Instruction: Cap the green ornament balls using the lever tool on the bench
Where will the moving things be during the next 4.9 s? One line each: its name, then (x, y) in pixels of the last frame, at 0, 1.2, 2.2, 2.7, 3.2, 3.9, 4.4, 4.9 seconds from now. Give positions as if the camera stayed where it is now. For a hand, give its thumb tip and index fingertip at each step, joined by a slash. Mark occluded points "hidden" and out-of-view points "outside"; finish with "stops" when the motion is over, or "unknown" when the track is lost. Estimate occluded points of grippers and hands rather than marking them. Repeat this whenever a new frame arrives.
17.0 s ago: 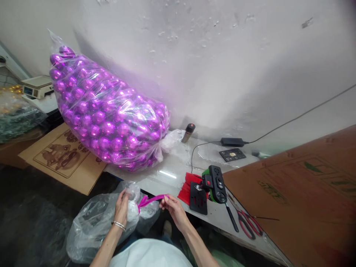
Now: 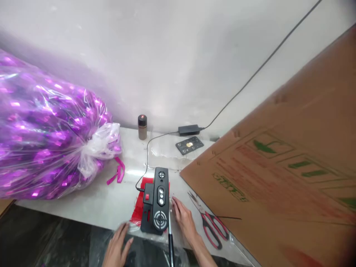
empty clear plastic bag: (146, 246) hidden hidden (157, 223) stops
small drinking bottle: (142, 131) hidden (138, 112) outside hidden hidden hidden hidden
black bottle lid: (142, 119) hidden (136, 96) outside hidden hidden hidden hidden

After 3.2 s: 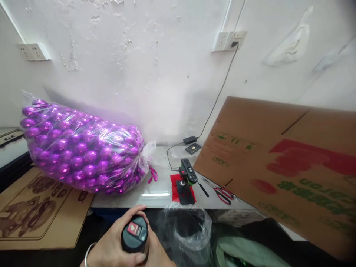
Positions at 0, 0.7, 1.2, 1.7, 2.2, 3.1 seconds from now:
small drinking bottle: (137, 254) outside outside outside outside outside
black bottle lid: (135, 233) outside outside outside outside outside
left hand: (141, 258)/(145, 208) (84, 266)/(80, 237) outside/(87, 266) outside outside outside
right hand: (128, 263)/(138, 215) outside/(91, 249) outside/(98, 249) outside/(91, 256) outside outside

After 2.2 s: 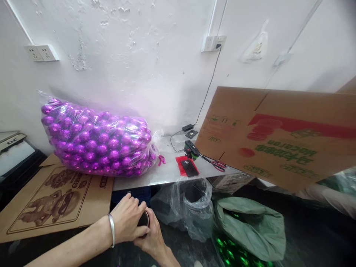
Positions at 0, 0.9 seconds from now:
right hand: (135, 234)/(142, 209) (142, 234)/(152, 212)

